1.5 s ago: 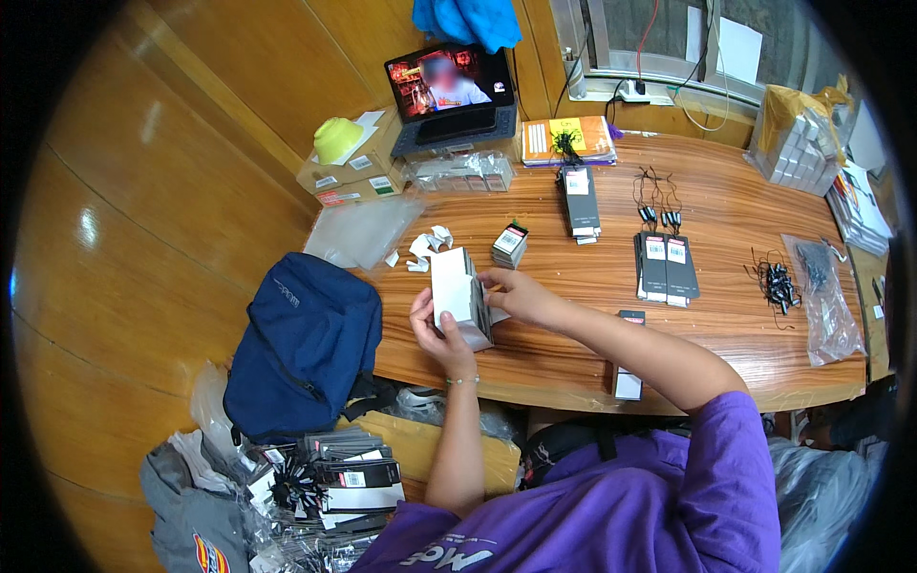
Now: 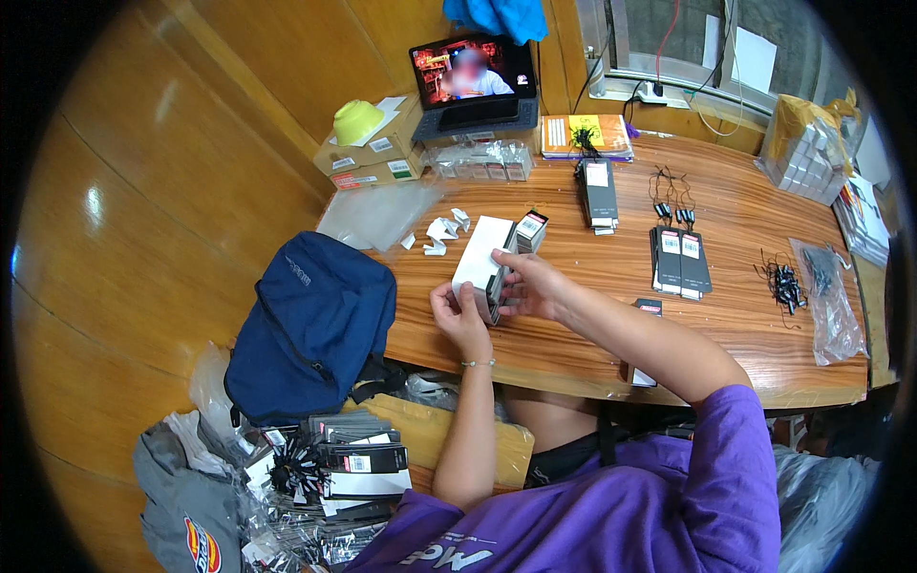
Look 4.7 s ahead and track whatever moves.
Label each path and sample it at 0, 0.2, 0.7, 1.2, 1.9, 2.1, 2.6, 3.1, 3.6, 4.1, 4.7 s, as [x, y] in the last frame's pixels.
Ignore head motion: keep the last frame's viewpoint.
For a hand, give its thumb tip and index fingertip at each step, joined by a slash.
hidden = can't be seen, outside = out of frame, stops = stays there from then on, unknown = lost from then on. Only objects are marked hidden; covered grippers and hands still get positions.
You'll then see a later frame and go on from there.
stack of dark logo tags: [502, 279] [502, 278] [507, 274] [587, 274] [718, 338] [720, 339] [713, 343] [718, 364] [719, 361] [719, 367] [678, 350]
left hand: [463, 283]/[455, 286] [456, 286]/[457, 293] [452, 285]/[459, 291] [452, 289]/[443, 282] [452, 292]/[431, 279] [478, 292]/[439, 277] [495, 309]/[430, 296] [745, 361]/[732, 291] [730, 378]/[708, 329] [704, 385]/[700, 334] [687, 339]/[682, 320]
right hand: [494, 252]/[497, 263] [492, 255]/[496, 269] [495, 270]/[511, 261] [612, 281]/[588, 271] [730, 371]/[739, 319] [733, 369]/[742, 317] [723, 375]/[733, 321] [755, 362]/[702, 370] [736, 393]/[756, 331] [731, 392]/[746, 341] [721, 393]/[732, 352]

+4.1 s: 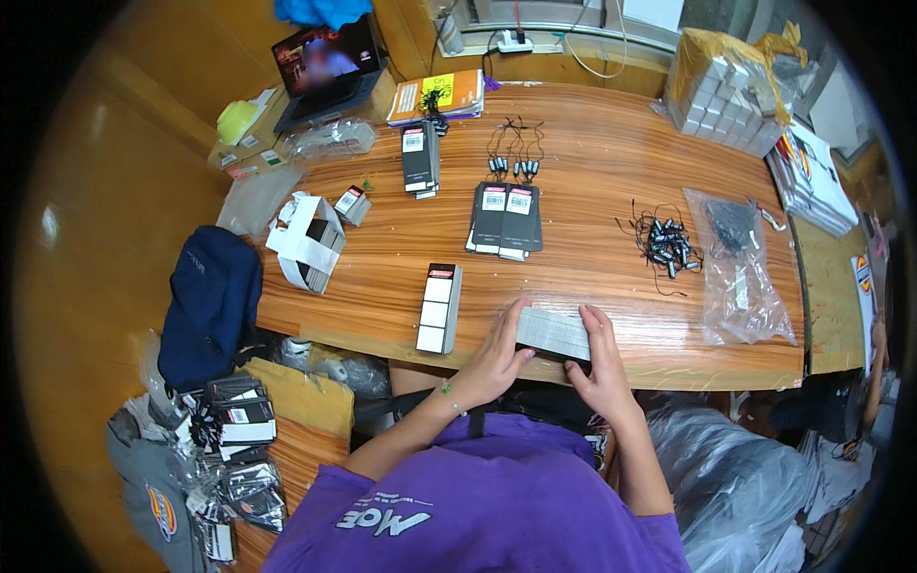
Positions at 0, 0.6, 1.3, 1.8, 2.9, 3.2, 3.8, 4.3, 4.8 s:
stack of dark logo tags: [555, 335] [512, 314] [505, 308] [505, 308] [505, 308] [505, 308] [505, 308] [505, 308] [504, 323]
stack of small barcode tags: [351, 202] [351, 202] [359, 200] [363, 198] [517, 352] [518, 356] [523, 368] [572, 315] [562, 319]
left hand: [533, 354]/[524, 299] [514, 304]/[524, 281] [375, 205]/[368, 190] [362, 213]/[358, 198] [499, 318]/[543, 333] [512, 349]/[542, 341] [513, 369]/[556, 355] [495, 347]/[505, 321] [528, 310]/[535, 279]
right hand: [572, 364]/[585, 309] [539, 368]/[565, 321] [595, 331]/[598, 306] [601, 328]/[603, 314] [513, 377]/[545, 361] [503, 384]/[543, 348] [525, 395]/[550, 377] [565, 343]/[586, 325] [557, 346]/[576, 328]

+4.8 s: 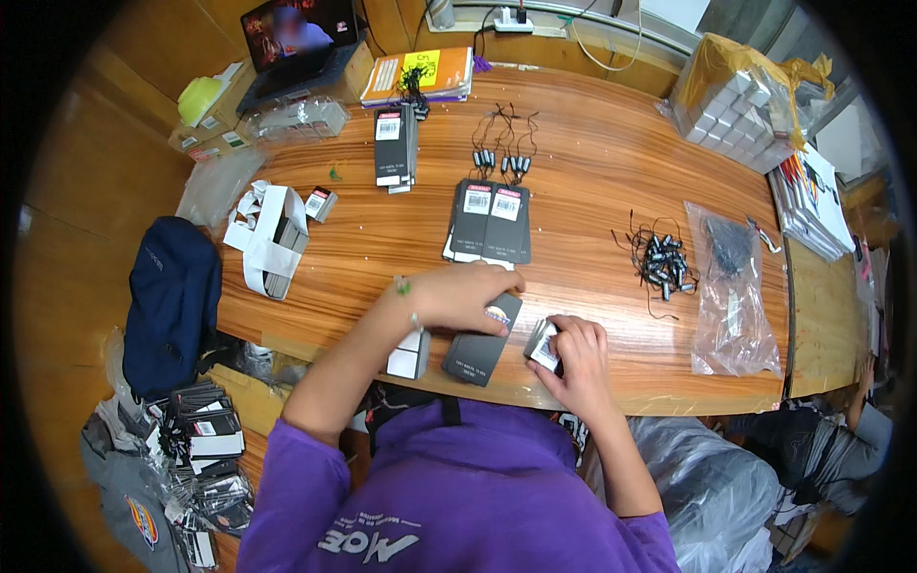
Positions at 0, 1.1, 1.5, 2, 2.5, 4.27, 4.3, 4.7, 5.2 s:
single dark logo tag: hidden [476, 349] [505, 375] [484, 373] [496, 379] [517, 259] [514, 260] [498, 259] [484, 215]
single small barcode tag: hidden [572, 352] [507, 359] [480, 354] [494, 366] [516, 247] [513, 247] [499, 245] [481, 207]
black string with plastic seal: hidden hidden hidden [686, 294] [754, 325] [595, 168] [592, 170] [582, 174] [557, 245]
left hand: [508, 331]/[516, 293] [478, 335]/[481, 306] [498, 363]/[498, 324] [470, 356]/[466, 323] [484, 366]/[485, 341] [506, 239]/[509, 223] [503, 238]/[507, 222] [487, 240]/[488, 218] [472, 207]/[460, 186]
right hand: [536, 365]/[559, 350] [576, 346]/[579, 335] [571, 342]/[586, 332] [683, 300]/[687, 298] [770, 325]/[772, 320] [652, 129]/[645, 115] [656, 130]/[650, 115] [691, 127]/[685, 109] [562, 163]/[559, 159]

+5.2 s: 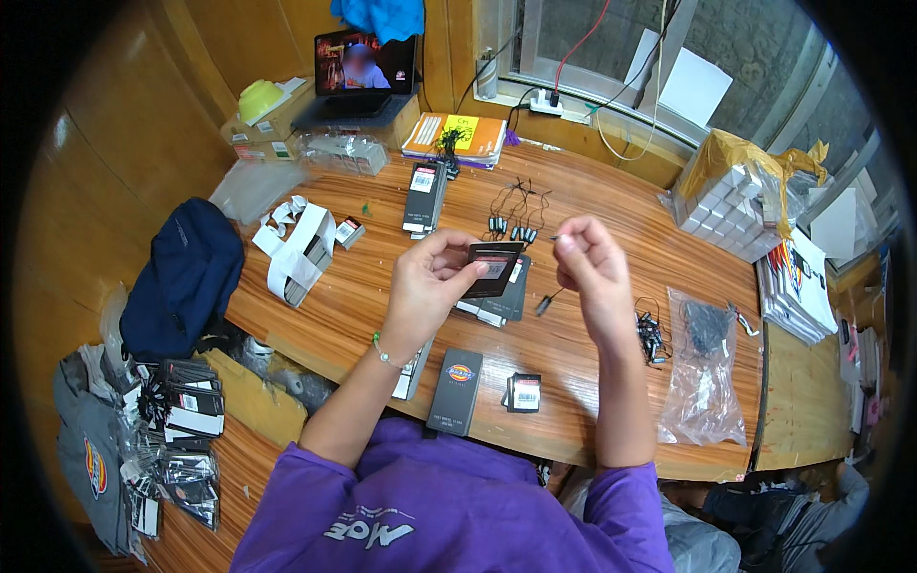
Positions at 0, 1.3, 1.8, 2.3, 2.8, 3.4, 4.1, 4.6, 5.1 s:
single dark logo tag: [491, 272] [517, 296] [509, 280] [496, 308] [555, 288] [498, 309] [510, 253] [506, 247] [513, 242]
single small barcode tag: [490, 265] [520, 261] hidden hidden hidden hidden [503, 249] hidden hidden
black string with plastic seal: [545, 304] [551, 275] [535, 255] [512, 307] [575, 250] [518, 320] [523, 257] [525, 217] [531, 207]
long white label tag: hidden hidden hidden hidden [410, 354] [421, 314] [492, 229] [500, 231] [502, 234]
left hand: [483, 264]/[477, 245] [525, 265]/[515, 253] [507, 263]/[511, 251] [491, 307]/[496, 298] [420, 358]/[420, 305] [426, 295]/[426, 260] [504, 219]/[506, 198] [509, 233]/[511, 220] [510, 214]/[517, 203]
right hand: [559, 240]/[558, 236] [532, 256]/[545, 253] [532, 259]/[528, 252] [595, 224]/[588, 229] [587, 238]/[581, 240] [503, 281]/[505, 282] [525, 213]/[541, 196] [529, 223]/[541, 205] [532, 210]/[545, 192]

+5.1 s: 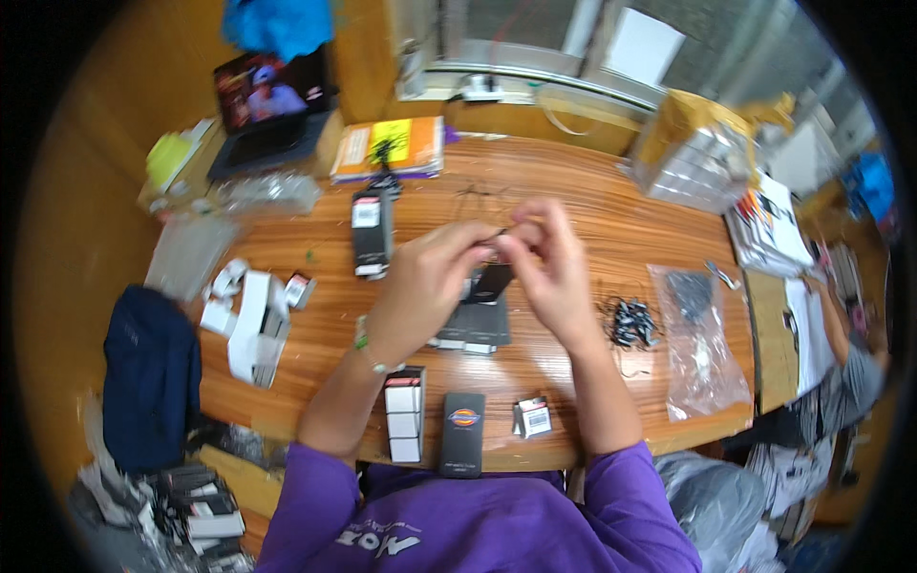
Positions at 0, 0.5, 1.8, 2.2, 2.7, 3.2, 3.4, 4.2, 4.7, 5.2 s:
single dark logo tag: [490, 281] hidden [480, 253] [494, 293] [477, 310] [464, 292] [463, 306] [452, 299] [456, 311] [456, 297]
black string with plastic seal: [502, 235] hidden [480, 235] [484, 244] [475, 251] [471, 245] [471, 243] [474, 254] [476, 259] [453, 244]
long white label tag: [476, 275] hidden [472, 253] [491, 293] [472, 311] [461, 293] [460, 306] hidden hidden [453, 297]
left hand: [480, 250]/[484, 233] [423, 230]/[433, 210] [468, 241]/[476, 221] [474, 248]/[486, 230] [469, 249]/[483, 244] [464, 240]/[477, 235] [464, 239]/[477, 234] [464, 252]/[480, 242] [469, 256]/[485, 248] [443, 232]/[454, 224]
right hand: [503, 238]/[514, 214] [467, 243]/[472, 239] [535, 231]/[527, 220] [506, 250]/[516, 236] [496, 256]/[512, 243] [497, 254]/[502, 239] [497, 252]/[504, 239] [492, 263]/[501, 244] [492, 265]/[498, 248] [515, 230]/[505, 217]

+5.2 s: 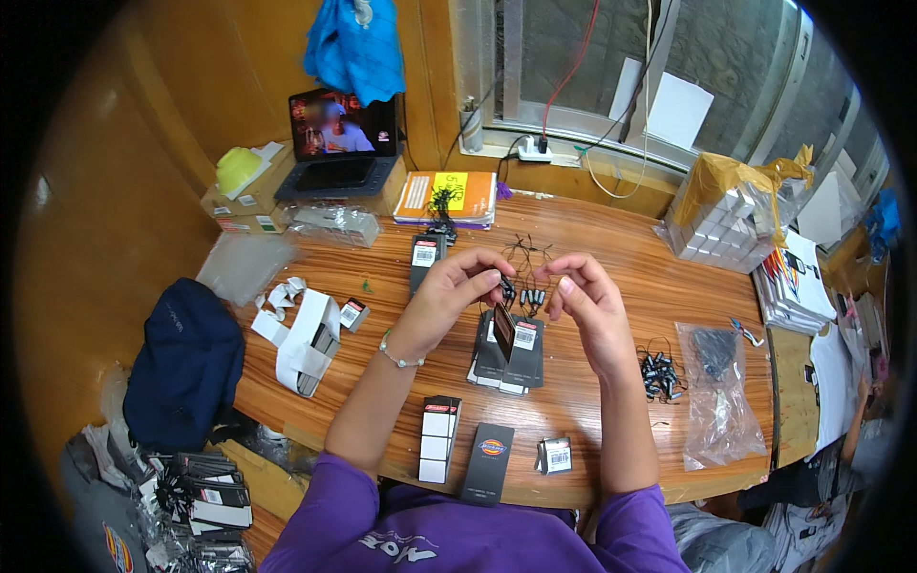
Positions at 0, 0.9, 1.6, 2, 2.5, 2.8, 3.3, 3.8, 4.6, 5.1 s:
single dark logo tag: [503, 332] [423, 373] [422, 376] [422, 376] [422, 376] [423, 375] [423, 375] [448, 362] [511, 359] [490, 358]
black string with plastic seal: [506, 286] [373, 396] [380, 419] [376, 417] [378, 416] [378, 415] [378, 413] [456, 332] [546, 262] [548, 274]
long white label tag: [500, 332] [409, 366] [407, 370] [405, 369] [407, 369] [408, 368] [408, 368] [446, 363] [496, 354] hidden
left hand: [499, 275]/[508, 269] [373, 398]/[372, 390] [380, 422]/[381, 413] [377, 420]/[378, 411] [380, 421]/[379, 412] [379, 420]/[380, 411] [381, 417]/[381, 409] [453, 333]/[458, 318] [519, 338]/[507, 294] [511, 331]/[519, 307]
right hand: [560, 279]/[552, 268] [597, 282]/[579, 266] [567, 285]/[555, 271] [562, 291]/[552, 275] [556, 295]/[547, 277] [562, 291]/[546, 276] [558, 296]/[548, 278] [459, 353]/[453, 339] [547, 269]/[527, 265] [554, 263]/[545, 258]

